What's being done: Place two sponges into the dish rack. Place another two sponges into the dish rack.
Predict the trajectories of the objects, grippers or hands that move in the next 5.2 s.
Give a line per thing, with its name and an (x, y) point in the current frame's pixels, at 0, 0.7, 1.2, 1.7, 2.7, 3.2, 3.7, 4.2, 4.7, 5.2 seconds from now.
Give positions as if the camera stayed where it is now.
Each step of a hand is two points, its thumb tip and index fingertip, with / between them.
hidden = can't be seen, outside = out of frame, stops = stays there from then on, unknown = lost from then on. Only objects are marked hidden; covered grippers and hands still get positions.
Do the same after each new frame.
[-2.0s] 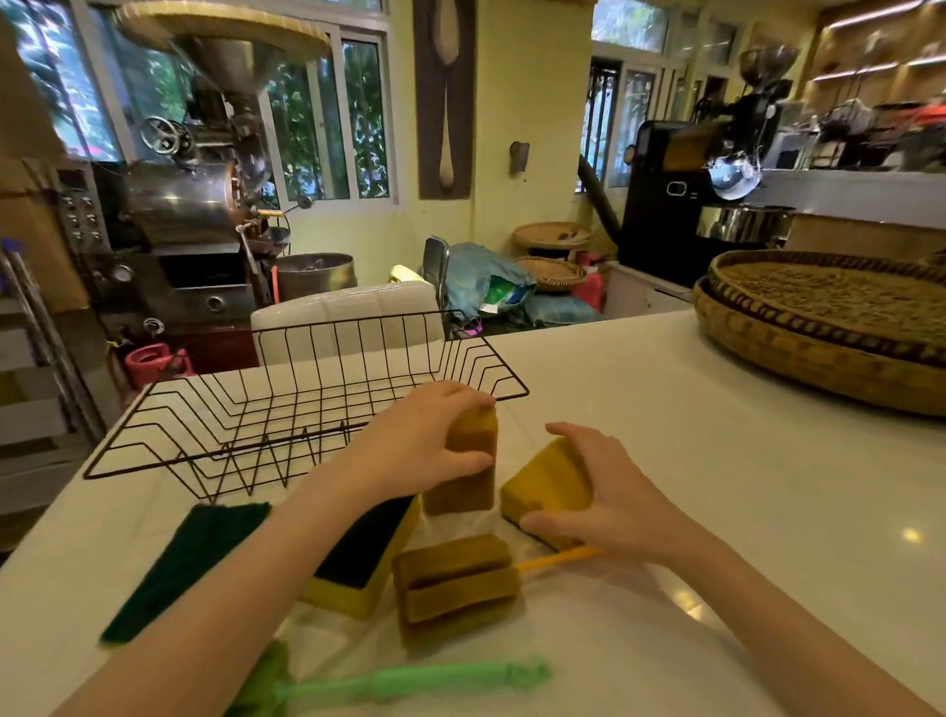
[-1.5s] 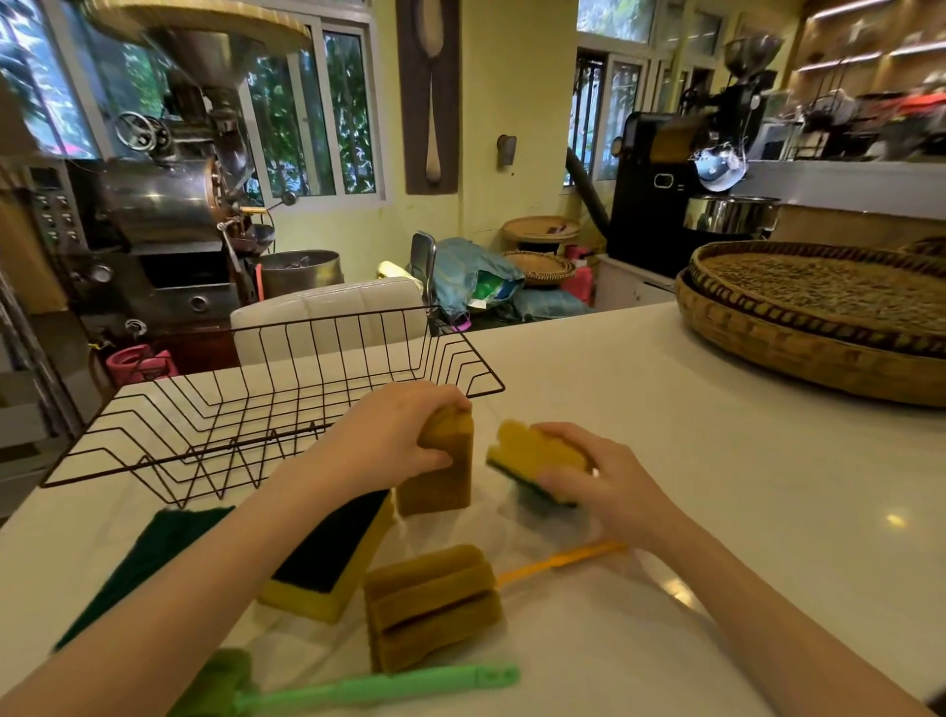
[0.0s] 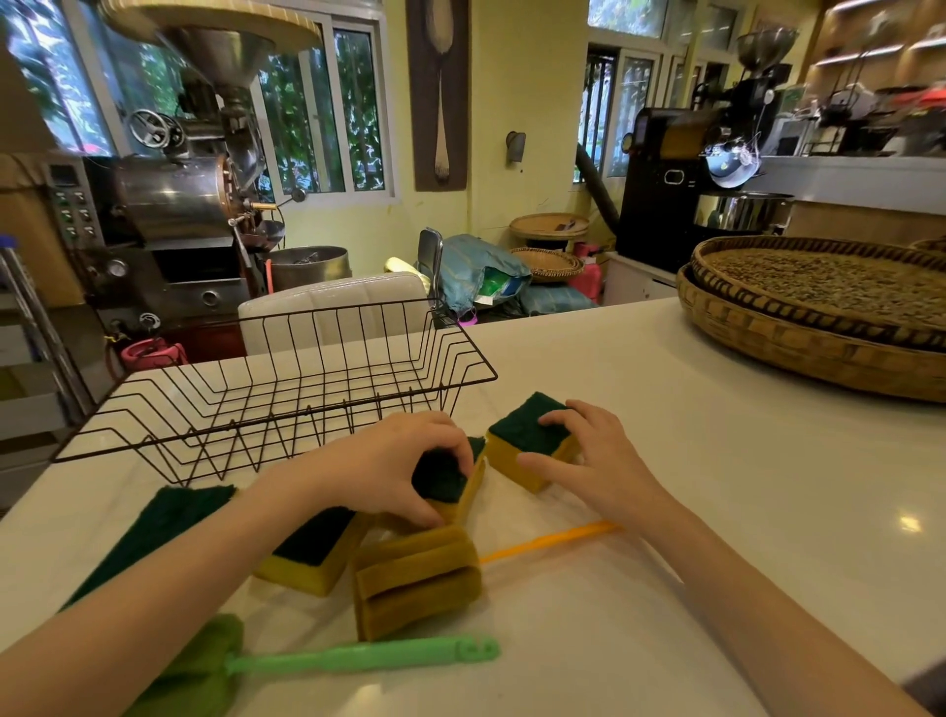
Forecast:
yellow sponge with green scouring pad: (442, 480) (438, 473) (446, 425) (314, 335) (225, 394) (228, 395) (224, 396) stops
yellow sponge with green scouring pad: (531, 441) (534, 456) (550, 449) (415, 329) (285, 374) (283, 380) stops
yellow sponge with green scouring pad: (152, 550) (152, 550) (152, 550) (152, 550) (152, 550) (152, 550) (152, 550) (152, 550) (166, 558) (178, 556)
left hand: (453, 523)/(477, 474) (438, 509)/(470, 458) (455, 457)/(481, 393) (319, 367)/(329, 302) (239, 409)/(245, 368) (243, 409)/(252, 370) (237, 409)/(248, 370) (201, 452)/(207, 335) (183, 574)/(192, 529) (158, 608)/(196, 528)
right hand: (521, 454)/(534, 414) (525, 483)/(533, 444) (543, 472)/(529, 425) (425, 358)/(414, 309) (278, 394)/(270, 360) (278, 398)/(268, 365) (278, 400)/(266, 365) (224, 436)/(216, 352) (249, 566)/(284, 481) (267, 564)/(288, 482)

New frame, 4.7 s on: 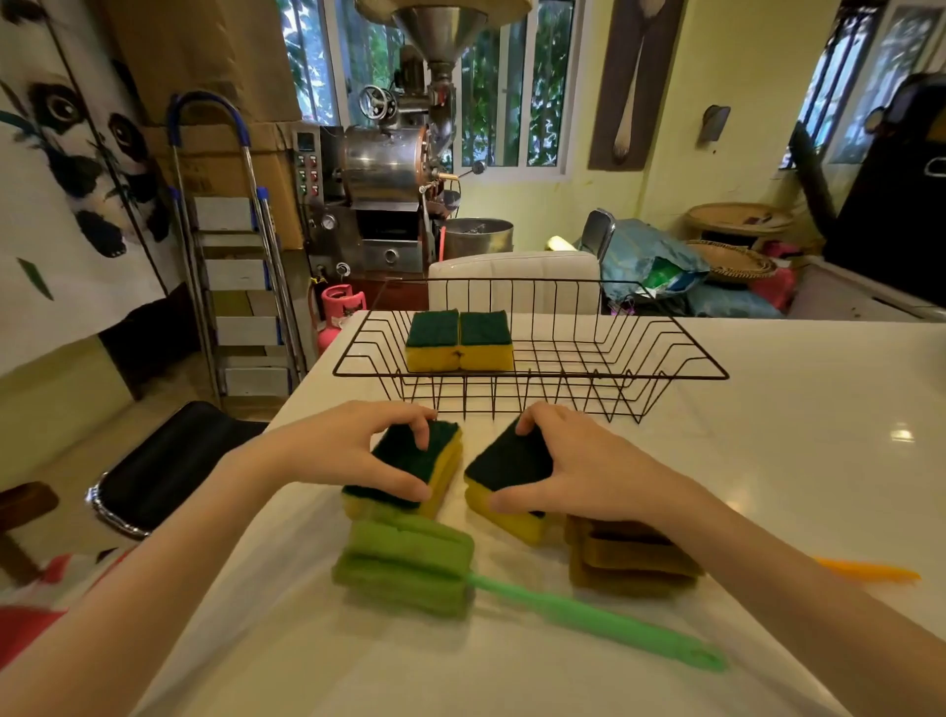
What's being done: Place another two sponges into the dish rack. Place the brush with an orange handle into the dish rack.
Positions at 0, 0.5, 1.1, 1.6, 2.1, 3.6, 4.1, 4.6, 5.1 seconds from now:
yellow sponge with green scouring pad: (406, 470) (412, 471) (501, 352) (558, 282) (545, 339) stops
yellow sponge with dark green scouring pad: (514, 479) (515, 481) (600, 382) (653, 297) (610, 303) (592, 345) stops
sponge brush with orange handle: (661, 553) (661, 553) (661, 553) (661, 553) (661, 553) (661, 553) (661, 553) (661, 553) (674, 537)
left hand: (430, 488)/(435, 452) (404, 509)/(438, 453) (505, 379)/(534, 317) (564, 307)/(576, 253) (554, 353)/(561, 316) (557, 353)/(555, 324) (608, 355)/(623, 289) (695, 509)/(721, 380) (672, 569)/(692, 502)
right hand: (485, 499)/(507, 432) (494, 502)/(507, 433) (598, 396)/(590, 332) (634, 319)/(653, 257) (604, 331)/(598, 276) (593, 360)/(563, 324) (616, 334)/(594, 301) (717, 465)/(697, 368) (796, 604)/(742, 535)

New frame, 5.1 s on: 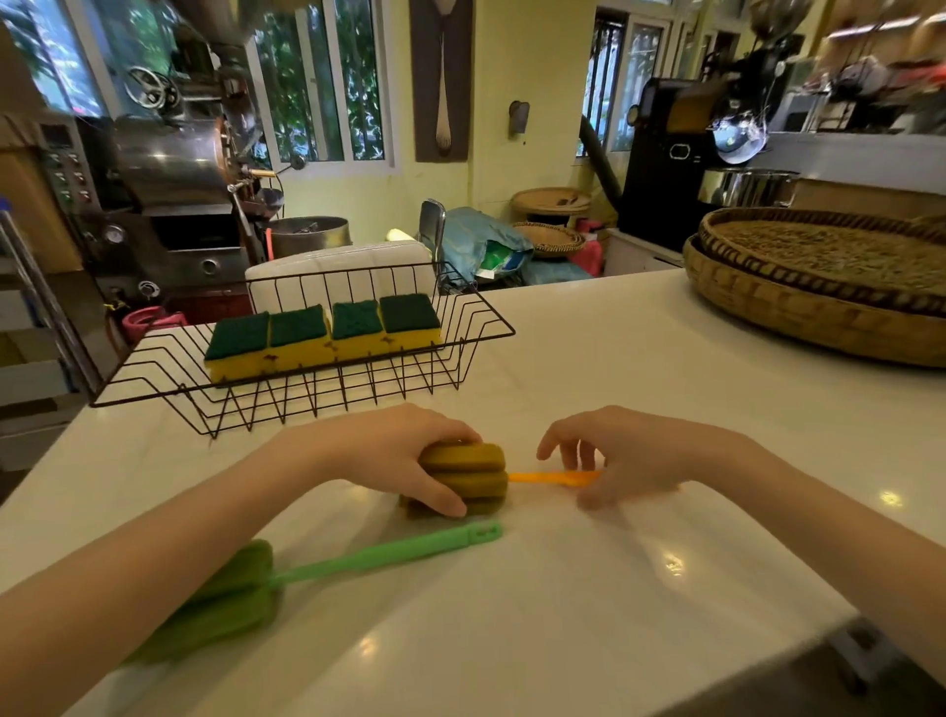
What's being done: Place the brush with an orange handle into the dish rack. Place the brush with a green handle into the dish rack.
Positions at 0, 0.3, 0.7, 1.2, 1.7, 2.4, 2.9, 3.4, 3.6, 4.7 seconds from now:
sponge brush with orange handle: (482, 479) (471, 462) (402, 374) (278, 309) (266, 364) (270, 370) (277, 389) stops
green sponge brush with green handle: (270, 581) (270, 581) (270, 581) (270, 581) (270, 581) (270, 581) (270, 581) (270, 581) (270, 581) (335, 315)
left hand: (475, 506)/(493, 444) (464, 489)/(479, 429) (388, 398)/(410, 331) (263, 324)/(265, 270) (256, 353)/(265, 324) (251, 357)/(266, 345) (265, 312)/(272, 273) (203, 493)/(236, 405) (187, 643)/(224, 498) (278, 327)/(270, 227)
right hand: (575, 503)/(535, 461) (564, 482)/(544, 464) (485, 383)/(474, 367) (379, 309)/(374, 300) (349, 342)/(337, 342) (355, 357)/(351, 368) (319, 281)/(295, 280) (322, 515)/(281, 466) (334, 575)/(292, 524) (378, 328)/(356, 325)

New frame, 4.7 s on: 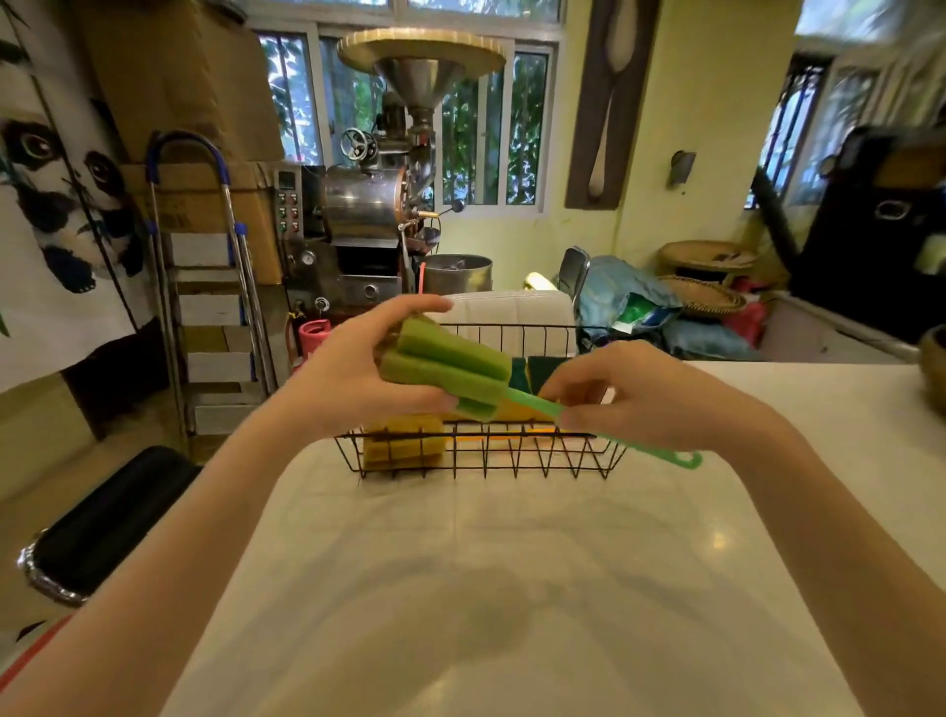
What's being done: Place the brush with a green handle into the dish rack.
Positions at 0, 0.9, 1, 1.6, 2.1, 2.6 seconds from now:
green sponge brush with green handle: (500, 389) (602, 275) (612, 289) (556, 389) (543, 426) (543, 451)
left hand: (454, 406)/(463, 305) (513, 383)/(532, 377) (501, 372)/(518, 366) (439, 402)/(453, 402) (438, 419)/(447, 429) (433, 412)/(442, 416)
right hand: (547, 417)/(525, 411) (553, 306)/(552, 294) (557, 307)/(550, 301) (582, 401)/(555, 341) (562, 430)/(552, 402) (562, 443)/(547, 429)

